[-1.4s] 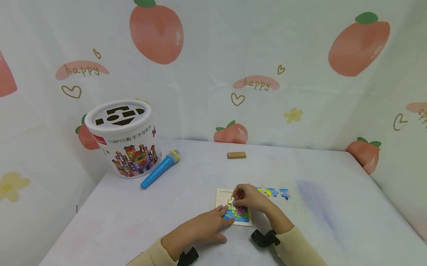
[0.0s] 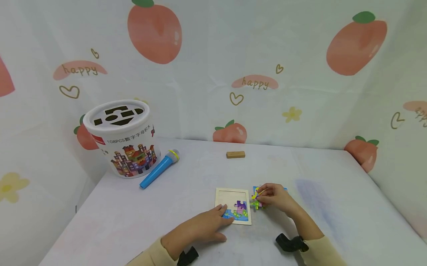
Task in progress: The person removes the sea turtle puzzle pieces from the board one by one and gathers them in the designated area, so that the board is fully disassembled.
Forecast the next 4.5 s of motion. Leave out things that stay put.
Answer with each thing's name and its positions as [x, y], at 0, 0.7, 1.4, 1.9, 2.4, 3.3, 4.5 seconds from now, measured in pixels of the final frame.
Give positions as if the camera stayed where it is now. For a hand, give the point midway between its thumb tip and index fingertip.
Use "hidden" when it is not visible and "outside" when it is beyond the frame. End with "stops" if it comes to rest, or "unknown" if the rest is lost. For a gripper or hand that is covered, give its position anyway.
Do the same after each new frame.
green, yellow and purple puzzle piece: [256, 202] [272, 204] stops
right hand: [255, 197] [272, 200] [274, 205] [275, 209] [275, 209] [244, 204] [240, 204]

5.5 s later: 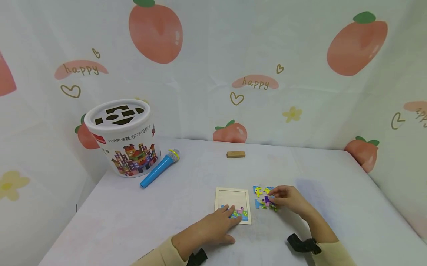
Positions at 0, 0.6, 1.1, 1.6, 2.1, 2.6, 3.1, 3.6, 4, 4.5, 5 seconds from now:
purple and pink puzzle piece: [268, 200] [283, 200] [286, 203] stops
right hand: [268, 199] [286, 201] [289, 203] [289, 207] [290, 208] [291, 208] [288, 205] [266, 196] [249, 196] [229, 205] [221, 212]

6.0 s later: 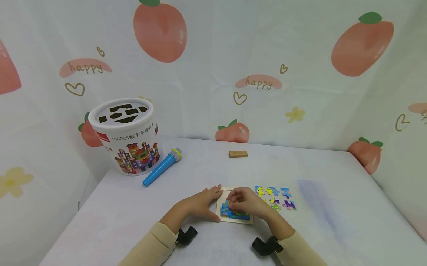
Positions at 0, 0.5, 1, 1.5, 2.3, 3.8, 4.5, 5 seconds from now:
blue corner puzzle piece: [227, 209] [245, 211] [258, 215] [264, 219] stops
right hand: [226, 205] [243, 209] [257, 212] [263, 215] [265, 222] [239, 208] [234, 214] [235, 215]

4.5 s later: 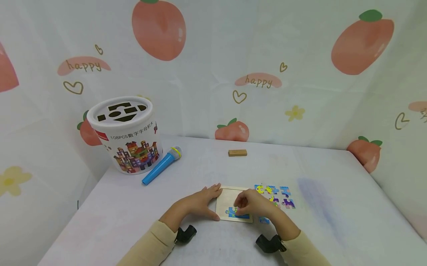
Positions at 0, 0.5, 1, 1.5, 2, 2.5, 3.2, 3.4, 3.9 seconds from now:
blue and green edge puzzle piece: [234, 212] [234, 212] [234, 212] [234, 211] [240, 212] [256, 212] [274, 215] [277, 216] [279, 217]
right hand: [233, 213] [234, 214] [235, 212] [235, 212] [241, 211] [258, 211] [276, 215] [279, 215] [280, 218]

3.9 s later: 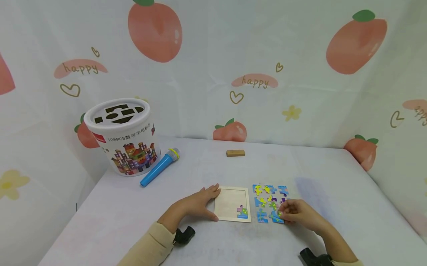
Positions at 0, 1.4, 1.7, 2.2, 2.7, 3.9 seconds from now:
right hand: [278, 217] [278, 222] [273, 215] [249, 208] [240, 212] [240, 209]

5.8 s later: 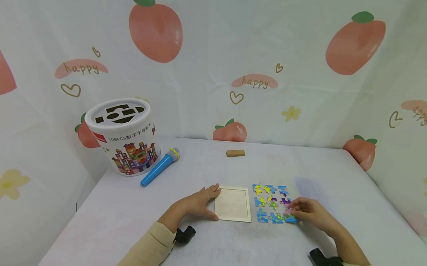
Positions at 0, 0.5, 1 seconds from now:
right hand: [288, 211] [291, 213] [293, 222]

